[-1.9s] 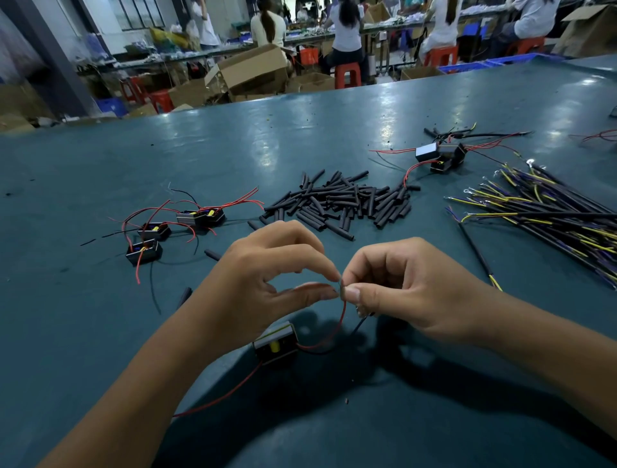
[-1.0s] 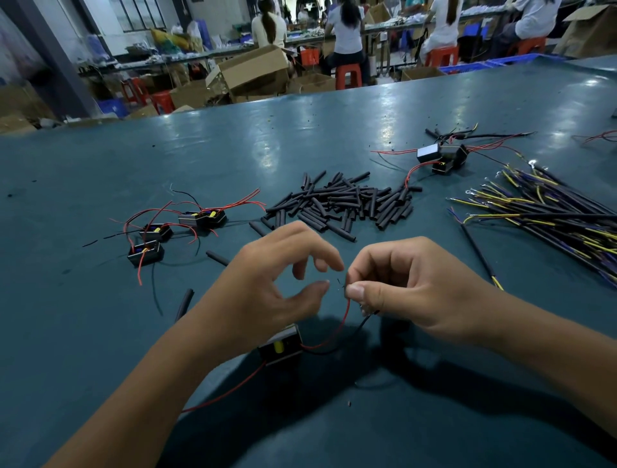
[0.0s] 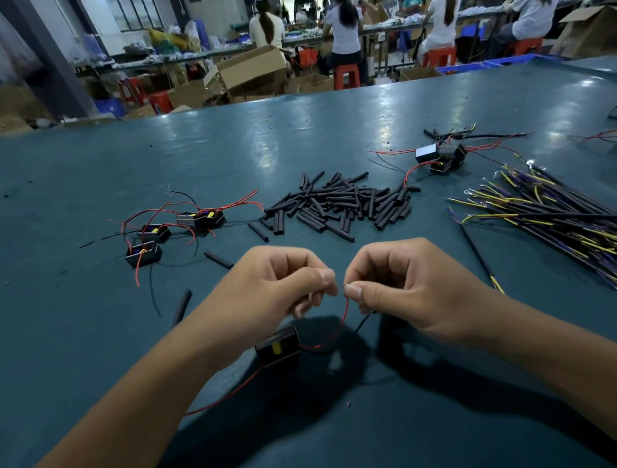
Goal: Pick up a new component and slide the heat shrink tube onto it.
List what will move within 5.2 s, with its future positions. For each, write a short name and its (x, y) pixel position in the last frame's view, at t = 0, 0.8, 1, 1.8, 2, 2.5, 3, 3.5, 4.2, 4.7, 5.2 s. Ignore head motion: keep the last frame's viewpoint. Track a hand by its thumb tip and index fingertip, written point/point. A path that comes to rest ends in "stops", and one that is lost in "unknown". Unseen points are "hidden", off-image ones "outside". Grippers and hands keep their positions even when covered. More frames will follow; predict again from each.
black component with yellow part and red wires: (278, 346) (283, 348) (281, 351) (281, 351) (287, 353) (282, 350) (288, 352) (287, 346) (290, 346) (289, 337) hidden
black component with yellow part and red wires: hidden hidden hidden (372, 315) (370, 315) (374, 312) (374, 311) (378, 308) (395, 308) (406, 308) (403, 313)
left hand: (329, 279)/(330, 298) (340, 284)/(330, 293) (333, 293)/(332, 311) (341, 287)/(334, 288) (339, 290)/(333, 300) (335, 287)/(334, 274) (340, 281)/(336, 289) (339, 285)/(338, 270) (345, 281)/(339, 297) (328, 262)/(324, 269) (370, 302)/(366, 295)
right hand: (343, 292)/(351, 298) (344, 295)/(350, 301) (341, 301)/(346, 307) (348, 296)/(354, 301) (347, 296)/(352, 300) (349, 292)/(354, 299) (346, 289)/(354, 296) (349, 287)/(358, 292) (349, 290)/(357, 296) (355, 263)/(361, 274) (355, 264)/(356, 275)

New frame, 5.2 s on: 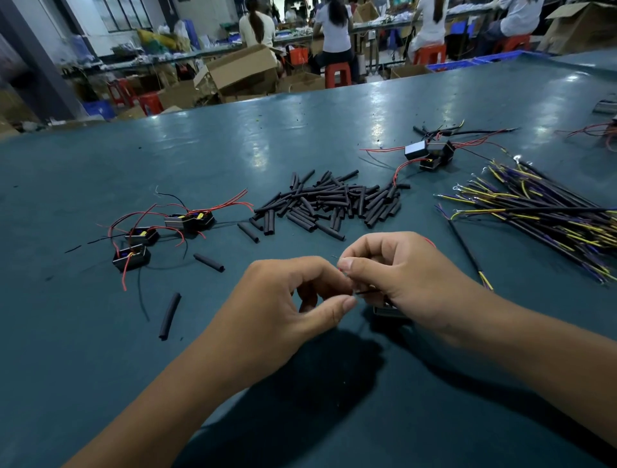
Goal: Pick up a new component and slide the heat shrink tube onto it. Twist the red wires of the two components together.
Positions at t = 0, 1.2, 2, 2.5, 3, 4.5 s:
black component with yellow part and red wires: hidden (275, 341) (284, 342) (287, 336) (285, 339) (291, 339)
black component with yellow part and red wires: (389, 310) (374, 309) (379, 312) (352, 319) (355, 316) (326, 321)
black heat shrink tube: (330, 231) (330, 231) (330, 231) (330, 231) hidden (366, 231)
left hand: (354, 300)/(350, 292) (319, 263)/(316, 266) (340, 279)/(331, 281) (338, 267)/(329, 270) (336, 264)/(350, 264) (347, 267)/(364, 283)
right hand: (340, 262)/(342, 273) (327, 273)/(335, 284) (336, 261)/(343, 268) (348, 255)/(353, 252) (330, 226)/(346, 222) (378, 200)/(368, 215)

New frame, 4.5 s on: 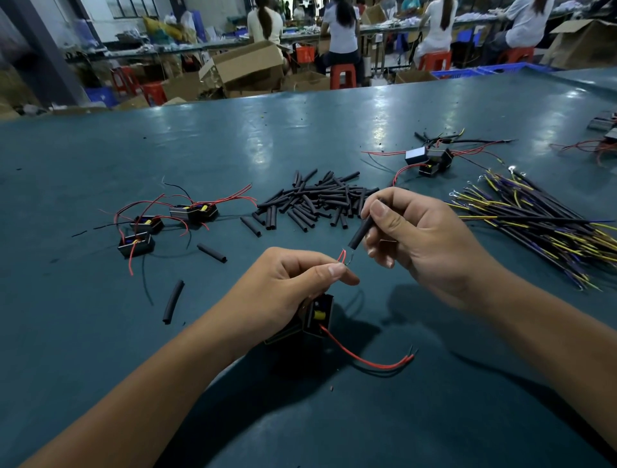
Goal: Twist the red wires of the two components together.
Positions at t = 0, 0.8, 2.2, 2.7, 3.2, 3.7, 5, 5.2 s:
black component with yellow part and red wires: (286, 329) (285, 329) (298, 333) (297, 312) (310, 293) (315, 292) (311, 301) (316, 305)
black component with yellow part and red wires: (319, 315) (322, 312) (333, 296) (331, 302) (331, 291) (337, 292) (334, 298) (338, 300)
black heat shrink tube: (362, 233) (356, 238) (343, 263) (342, 267) (348, 256) (352, 249) (339, 263) (346, 263)
left hand: (342, 265)/(356, 281) (329, 272)/(331, 277) (329, 312)/(324, 284) (313, 335)/(322, 262) (339, 314)/(329, 261) (335, 308)/(331, 278) (331, 323)/(335, 264) (334, 332)/(331, 282)
right hand: (373, 205)/(364, 219) (367, 216)/(359, 222) (335, 270)/(336, 275) (328, 295)/(327, 283) (333, 298)/(329, 266) (343, 272)/(341, 267) (330, 279)/(345, 283) (336, 282)/(350, 283)

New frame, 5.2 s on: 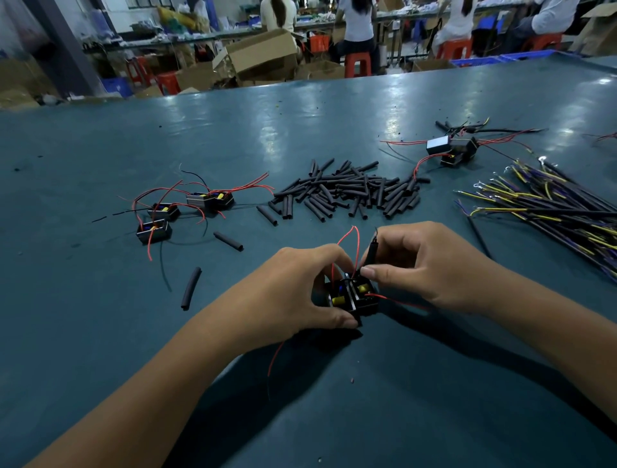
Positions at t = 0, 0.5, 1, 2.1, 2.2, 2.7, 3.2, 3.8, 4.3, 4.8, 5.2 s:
black component with yellow part and red wires: (337, 296) (328, 304) (329, 303) (331, 304) (331, 304) (331, 304) (331, 304) (331, 307) (334, 300) (338, 311) (339, 311)
black heat shrink tube: (371, 254) (364, 259) (356, 265) (366, 255) (366, 255) (366, 255) (366, 255) (366, 255) (361, 243) (366, 250) (370, 256)
slightly curved black heat shrink tube: (191, 289) (191, 289) (191, 289) (285, 222) (314, 217) (349, 213) (396, 210) (385, 234) (405, 230) (412, 201) (415, 190)
left hand: (359, 324)/(356, 272) (365, 254)/(360, 251) (357, 249)/(355, 256) (290, 208)/(286, 218) (309, 219)/(317, 214) (339, 230)/(337, 226) (335, 212)/(338, 221) (365, 235)/(374, 243) (356, 222)/(362, 234) (365, 236)/(370, 246) (371, 239)/(375, 250)
right hand: (361, 273)/(377, 274) (349, 277)/(359, 274) (350, 280)/(367, 280) (379, 255)/(374, 252) (394, 208)/(391, 209) (383, 210)/(375, 213) (394, 200)/(398, 209) (368, 242)/(374, 250) (397, 226)/(394, 232) (404, 201)/(403, 200) (411, 190)/(404, 181)

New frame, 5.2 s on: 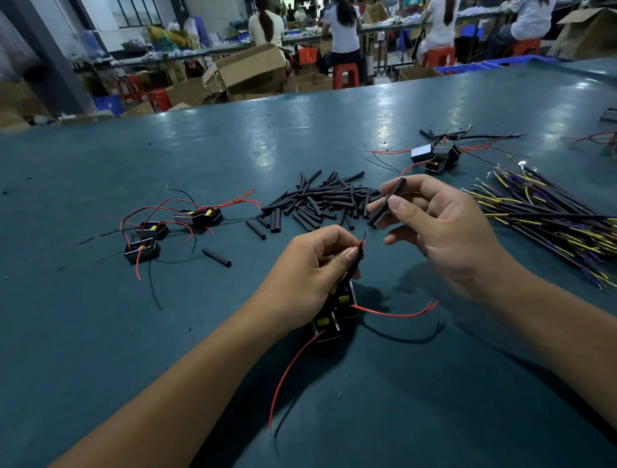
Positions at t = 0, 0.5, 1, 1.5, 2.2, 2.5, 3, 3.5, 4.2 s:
black component with yellow part and red wires: (325, 322) (326, 325) (327, 327) (321, 320) (323, 318) (321, 315) (323, 305) (328, 295) (340, 294)
black component with yellow part and red wires: (345, 300) (346, 300) (347, 302) (346, 301) (350, 299) (350, 299) (348, 294) (359, 297) (365, 296)
black heat shrink tube: (353, 266) (356, 267) (355, 270) (362, 267) (353, 262) (353, 262) (344, 249) (357, 249) (356, 255)
slightly curved black heat shrink tube: (387, 203) (384, 207) (377, 222) (367, 228) (365, 228) (361, 233) (355, 240) (352, 260) (371, 264)
left hand: (354, 249)/(358, 260) (359, 253)/(363, 263) (358, 253)/(362, 262) (351, 264)/(355, 255) (339, 273)/(338, 268) (346, 270)/(342, 270) (326, 328)/(330, 280) (334, 314)/(343, 276) (369, 322)/(351, 274)
right hand: (390, 200)/(382, 191) (390, 205)/(378, 196) (380, 218)/(371, 212) (368, 228)/(364, 223) (367, 231)/(362, 226) (360, 238)/(357, 235) (350, 249)/(347, 247) (352, 251)/(349, 251) (351, 262)/(354, 261)

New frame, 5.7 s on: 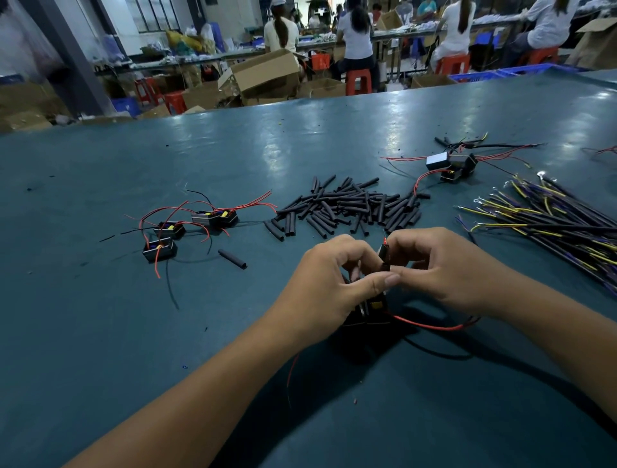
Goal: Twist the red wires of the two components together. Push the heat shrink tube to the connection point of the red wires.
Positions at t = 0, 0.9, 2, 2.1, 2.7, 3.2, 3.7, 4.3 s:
black component with yellow part and red wires: (355, 311) (353, 307) (352, 290) (353, 290) (354, 300) stops
black component with yellow part and red wires: (376, 307) (362, 300) (365, 291) (366, 291) (368, 301) stops
black heat shrink tube: (383, 255) (377, 253) (375, 252) (376, 255) (395, 246) stops
slightly curved black heat shrink tube: (386, 263) (373, 261) (372, 258) (372, 260) (380, 256) stops
black cable with yellow and purple wires: hidden hidden (513, 177) (496, 188) (434, 223) (436, 218) (426, 217) (420, 215)
left hand: (395, 279)/(384, 278) (376, 272)/(369, 274) (389, 310)/(361, 259) (391, 311)/(362, 256) (411, 284)/(395, 270) (398, 265)/(390, 273) (380, 248)/(364, 265) (348, 237)/(351, 252)
right hand: (377, 271)/(390, 274) (530, 201)/(536, 189) (502, 180)/(515, 189) (493, 168)/(498, 187) (444, 186)/(438, 198) (449, 183)/(447, 197) (445, 195)/(441, 203) (449, 198)/(441, 202)

